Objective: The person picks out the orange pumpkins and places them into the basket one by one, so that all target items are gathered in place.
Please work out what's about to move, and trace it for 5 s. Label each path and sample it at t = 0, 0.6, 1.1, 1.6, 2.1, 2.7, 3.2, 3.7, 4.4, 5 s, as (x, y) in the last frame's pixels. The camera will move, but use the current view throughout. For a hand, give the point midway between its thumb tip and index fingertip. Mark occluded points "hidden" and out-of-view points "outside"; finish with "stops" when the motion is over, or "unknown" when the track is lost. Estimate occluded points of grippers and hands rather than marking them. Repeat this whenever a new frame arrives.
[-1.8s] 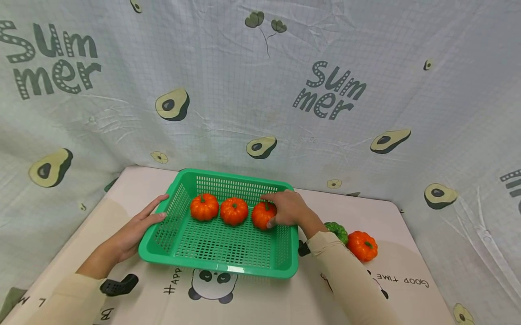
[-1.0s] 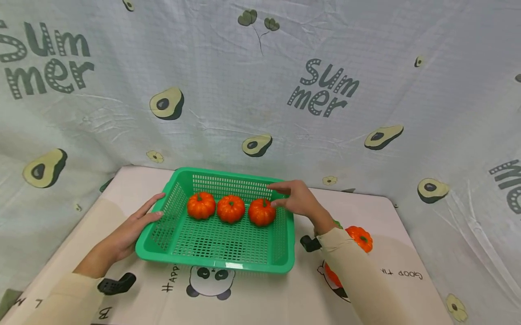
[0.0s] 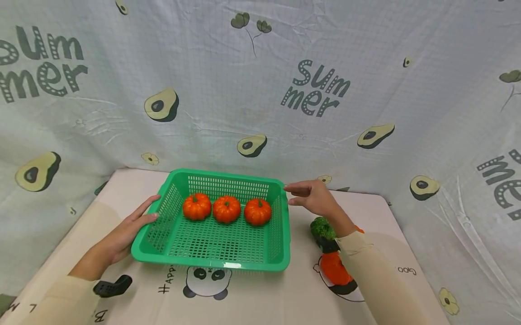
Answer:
right hand: (283, 195) (298, 199) (313, 203) (330, 211) (344, 218) (353, 224) (349, 237) (347, 236) (351, 233) (351, 231)

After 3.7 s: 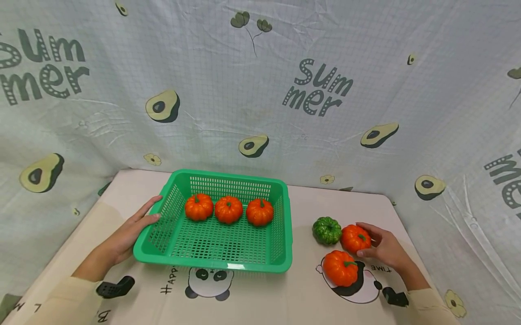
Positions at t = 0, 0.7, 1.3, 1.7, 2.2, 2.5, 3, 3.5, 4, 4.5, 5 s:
medium orange pumpkin: (356, 239) (358, 236) (358, 233) (356, 231) (351, 229) (348, 228) (342, 227) (335, 227) (324, 228) (313, 226) (297, 225)
right hand: (351, 237) (354, 234) (355, 232) (353, 230) (349, 229) (345, 227) (340, 225) (335, 226) (326, 226) (316, 225) (303, 224)

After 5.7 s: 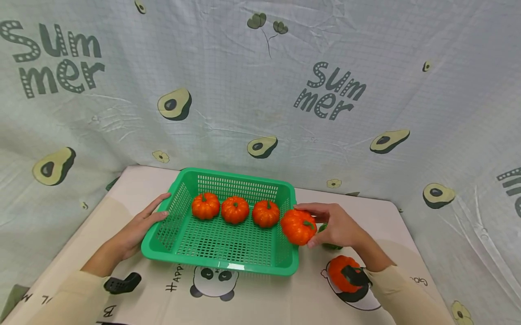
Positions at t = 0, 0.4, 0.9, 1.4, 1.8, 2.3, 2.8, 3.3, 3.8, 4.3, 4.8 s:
medium orange pumpkin: (299, 227) (289, 225) (277, 225) (267, 225) (261, 226) (251, 227) (245, 227) (236, 226) (228, 227) (219, 230) (208, 233)
right hand: (296, 226) (286, 224) (274, 225) (265, 226) (258, 226) (249, 228) (244, 228) (233, 227) (225, 230) (215, 231) (205, 234)

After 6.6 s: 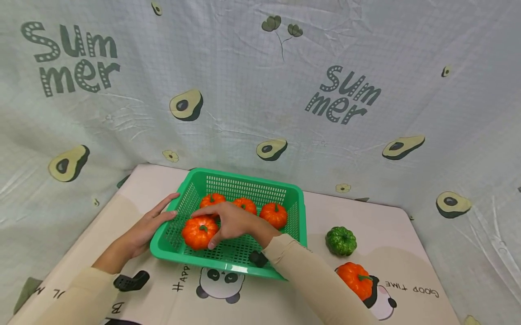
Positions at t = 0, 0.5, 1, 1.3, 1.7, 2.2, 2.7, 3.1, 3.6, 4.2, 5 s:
right hand: (195, 232) (197, 233) (196, 233) (197, 234) (197, 235) (198, 236) (200, 230) (204, 230) (215, 234) (231, 237) (253, 241)

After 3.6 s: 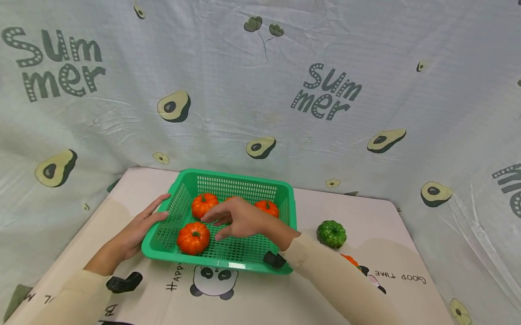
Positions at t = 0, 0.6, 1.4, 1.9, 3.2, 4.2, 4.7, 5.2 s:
large orange pumpkin: (351, 261) (351, 261) (351, 261) (351, 261) (351, 261) (345, 268) (338, 264) (329, 257)
right hand: (205, 232) (222, 234) (243, 237) (265, 240) (332, 255) (341, 269) (333, 263) (324, 256)

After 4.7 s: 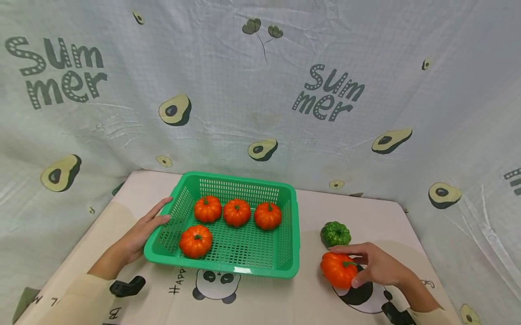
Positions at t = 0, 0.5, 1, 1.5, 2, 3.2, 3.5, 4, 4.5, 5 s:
large orange pumpkin: (339, 270) (329, 263) (317, 253) (302, 251) (287, 249) (258, 241) (250, 238) (242, 236) (238, 237) (235, 238)
right hand: (336, 267) (327, 260) (314, 251) (300, 246) (285, 245) (256, 237) (250, 235) (240, 233) (236, 234) (233, 234)

